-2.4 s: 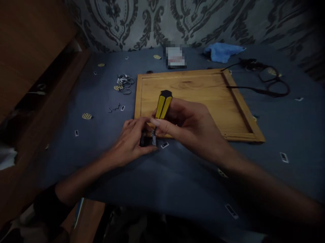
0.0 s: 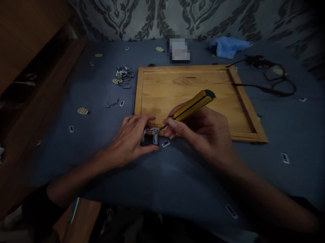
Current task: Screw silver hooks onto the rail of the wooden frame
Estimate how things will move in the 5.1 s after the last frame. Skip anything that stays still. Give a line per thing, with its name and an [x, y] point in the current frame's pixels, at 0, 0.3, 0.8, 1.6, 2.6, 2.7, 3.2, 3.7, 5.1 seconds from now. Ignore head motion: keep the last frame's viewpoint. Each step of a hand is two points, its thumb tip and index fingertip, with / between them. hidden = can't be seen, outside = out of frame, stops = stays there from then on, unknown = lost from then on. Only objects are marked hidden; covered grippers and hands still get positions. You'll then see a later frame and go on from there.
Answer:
yellow and black screwdriver: [185, 111] [185, 112] [187, 115] [189, 116] [168, 115] [166, 113] [161, 112] [174, 110] [152, 108]
right hand: [162, 125]/[169, 117] [162, 126]/[170, 119] [165, 127]/[172, 119] [164, 129]/[169, 121] [150, 127]/[158, 122] [147, 126]/[156, 121] [144, 124]/[156, 118] [153, 122]/[167, 117] [154, 109]/[151, 106]

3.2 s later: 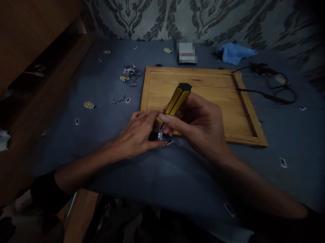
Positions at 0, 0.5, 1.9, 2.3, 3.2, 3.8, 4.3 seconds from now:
yellow and black screwdriver: [173, 108] [186, 107] [157, 107] [163, 107] stops
right hand: [155, 118]/[166, 114] [165, 116]/[177, 113] [160, 107]/[157, 105] [175, 139]/[166, 129] [170, 143]/[157, 136] [171, 142]/[157, 135] [170, 142]/[155, 134]

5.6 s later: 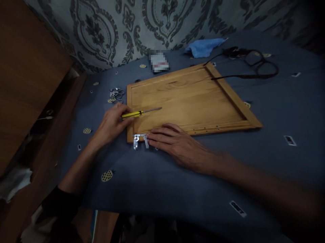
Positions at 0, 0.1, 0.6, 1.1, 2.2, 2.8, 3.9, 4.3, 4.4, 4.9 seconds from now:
yellow and black screwdriver: [139, 113] [135, 109] [124, 115] [132, 120] [131, 120] [131, 122] [129, 119] [130, 120] [132, 121] [132, 122]
left hand: [134, 117]/[132, 116] [131, 110]/[127, 108] [120, 105]/[117, 100] [130, 113]/[127, 109] [141, 123]/[132, 98] [146, 125]/[133, 102] [139, 127]/[126, 97] [141, 127]/[129, 98] [142, 126]/[130, 99] [146, 132]/[132, 100]

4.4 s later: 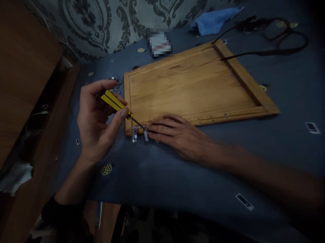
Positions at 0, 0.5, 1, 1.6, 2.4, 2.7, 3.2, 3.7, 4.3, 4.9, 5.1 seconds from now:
left hand: [138, 116]/[120, 82] [142, 123]/[123, 84] [141, 119]/[121, 86] [132, 111]/[109, 81] [141, 117]/[124, 84] [139, 121]/[119, 85] [140, 116]/[122, 85] [135, 112]/[117, 84] [139, 114]/[123, 86] [143, 121]/[119, 84] [138, 114]/[127, 86]

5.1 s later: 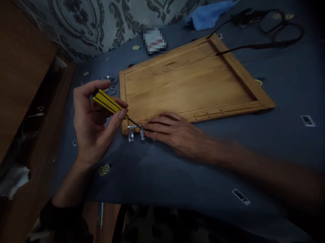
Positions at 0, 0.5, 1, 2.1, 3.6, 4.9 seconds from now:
yellow and black screwdriver: [118, 109] [118, 110] [117, 111] [119, 112] [110, 110] [119, 114]
left hand: [131, 112]/[116, 84] [135, 119]/[116, 83] [133, 119]/[115, 82] [130, 118]/[117, 85] [120, 114]/[93, 79] [128, 118]/[114, 84]

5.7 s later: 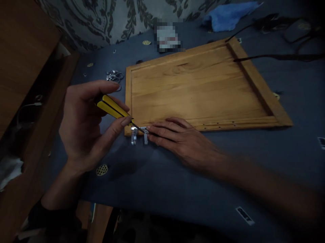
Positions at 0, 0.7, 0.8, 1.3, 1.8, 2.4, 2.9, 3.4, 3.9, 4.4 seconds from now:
yellow and black screwdriver: [123, 115] [126, 117] [127, 117] [127, 116] [128, 120] [120, 114] [123, 115] [124, 117] [124, 119] [127, 118]
left hand: [140, 125]/[123, 86] [145, 129]/[140, 82] [144, 127]/[133, 81] [142, 131]/[127, 83] [145, 132]/[132, 86] unknown

